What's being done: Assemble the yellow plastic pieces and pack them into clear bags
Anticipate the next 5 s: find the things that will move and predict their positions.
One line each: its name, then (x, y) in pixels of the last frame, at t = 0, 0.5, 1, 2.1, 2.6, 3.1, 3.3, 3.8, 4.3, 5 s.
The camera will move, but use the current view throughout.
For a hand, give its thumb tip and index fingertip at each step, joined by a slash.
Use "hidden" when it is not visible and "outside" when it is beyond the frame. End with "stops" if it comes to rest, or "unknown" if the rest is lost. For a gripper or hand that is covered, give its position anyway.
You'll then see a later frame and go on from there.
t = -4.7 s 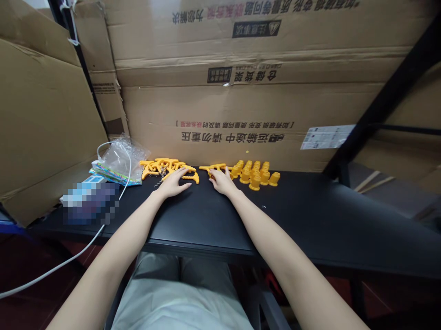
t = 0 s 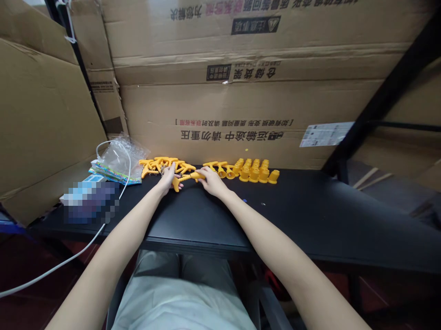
yellow T-shaped corkscrew handle: (177, 183) (183, 170) (180, 171) stops
left hand: (175, 162)/(175, 166) (185, 177)/(185, 164) (182, 178)/(182, 171) (182, 177)/(183, 172) (181, 177)/(182, 171) (181, 177)/(181, 171) (181, 177)/(181, 171) (181, 176)/(182, 170) (184, 175)/(180, 170) (185, 176)/(181, 170)
right hand: (199, 178)/(193, 172) (202, 175)/(199, 168) (202, 177)/(200, 168) (205, 161)/(209, 177) (202, 167)/(206, 177) (203, 174)/(203, 168) (203, 171)/(205, 174) (203, 162)/(208, 173) (199, 169)/(201, 166) (201, 169)/(204, 174)

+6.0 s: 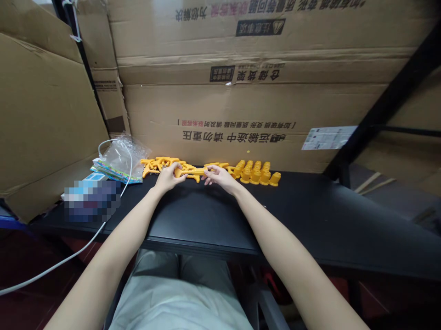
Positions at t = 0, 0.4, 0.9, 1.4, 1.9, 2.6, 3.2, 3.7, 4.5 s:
yellow plastic flared sleeve: (201, 171) (202, 171) (202, 171) (203, 171) (205, 168) (212, 167) (209, 171) stops
yellow T-shaped corkscrew handle: (179, 172) (179, 172) (179, 172) (180, 171) (184, 169) (191, 168) (207, 162) (205, 165) (204, 165)
yellow T-shaped corkscrew handle: (196, 178) (196, 178) (196, 178) (196, 178) (196, 178) (196, 178) (193, 183) (189, 189) (183, 191)
left hand: (186, 176)/(181, 171) (186, 176)/(181, 170) (185, 176)/(181, 170) (186, 176)/(182, 169) (189, 177)/(187, 165) (195, 184)/(194, 164) (189, 185)/(192, 177) (188, 182)/(185, 186) (182, 182)/(183, 180)
right hand: (201, 171)/(204, 171) (202, 168)/(203, 173) (201, 165)/(203, 173) (203, 163)/(206, 174) (209, 163)/(207, 168) (216, 162)/(213, 167) (209, 174)/(207, 168) (207, 176)/(207, 172) (237, 177)/(238, 173)

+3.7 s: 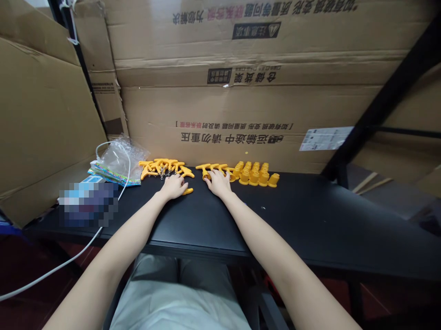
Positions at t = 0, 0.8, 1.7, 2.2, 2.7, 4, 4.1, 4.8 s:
yellow plastic flared sleeve: (244, 178) (240, 181) (196, 183) (194, 181) (202, 179) (198, 177) stops
yellow T-shaped corkscrew handle: (187, 191) (182, 193) (170, 179) (179, 186) (176, 175) stops
left hand: (186, 183)/(183, 187) (181, 184)/(182, 182) (175, 174)/(173, 179) (184, 176)/(184, 180) (179, 180)/(180, 178) (182, 180)/(183, 175) stops
right hand: (206, 178)/(206, 174) (236, 178)/(237, 175) (192, 187)/(194, 183) (189, 184)/(192, 180) (203, 182)/(200, 176) (201, 180)/(194, 173) (201, 179)/(194, 173) (202, 178)/(202, 173)

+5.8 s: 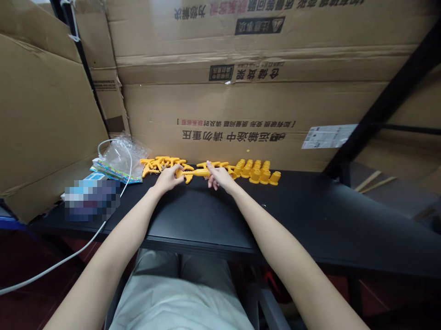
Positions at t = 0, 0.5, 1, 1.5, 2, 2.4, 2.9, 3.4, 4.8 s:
yellow plastic flared sleeve: (202, 172) (200, 172) (199, 171) (200, 171) (200, 172) (201, 172) (200, 173) (211, 165) (200, 171)
yellow T-shaped corkscrew handle: (180, 173) (179, 172) (178, 172) (178, 172) (178, 173) (180, 173) (179, 174) (192, 162) (195, 164)
left hand: (182, 177)/(184, 172) (185, 176)/(182, 172) (185, 176)/(181, 172) (185, 176)/(182, 171) (185, 176)/(182, 172) (186, 177)/(183, 172) (186, 177)/(183, 172) (188, 176)/(185, 162) (185, 183)/(185, 181)
right hand: (206, 161)/(204, 177) (202, 168)/(203, 171) (202, 173)/(201, 166) (203, 167)/(201, 174) (203, 165)/(205, 175) (205, 162)/(204, 178) (203, 169)/(200, 173) (213, 161)/(212, 163) (199, 175)/(200, 171)

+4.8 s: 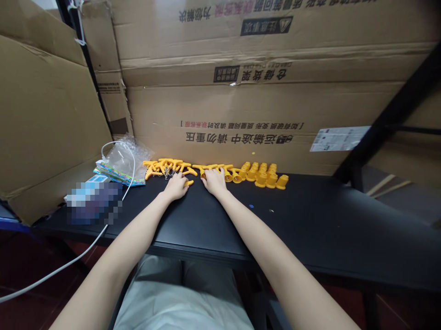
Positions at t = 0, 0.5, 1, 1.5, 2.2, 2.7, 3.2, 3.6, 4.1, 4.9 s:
yellow T-shaped corkscrew handle: (188, 183) (186, 176) (176, 171) (183, 177) (181, 187) (173, 182) (174, 181) (178, 175) (181, 176) (181, 176)
yellow plastic flared sleeve: (260, 181) (260, 181) (260, 181) (260, 181) (264, 173) (263, 177) (254, 174) (247, 171) (211, 170) (209, 174)
left hand: (188, 186)/(188, 184) (187, 179)/(186, 178) (180, 166)/(179, 169) (182, 170)/(183, 173) (176, 182)/(182, 179) (175, 177)/(178, 176) (184, 172)/(181, 173) (182, 175)/(181, 173) (185, 179)/(183, 176) (182, 179)/(182, 175)
right hand: (203, 178)/(204, 174) (207, 178)/(206, 170) (205, 177)/(206, 170) (207, 172)/(208, 165) (261, 175)/(261, 167) (258, 179)/(262, 172) unknown

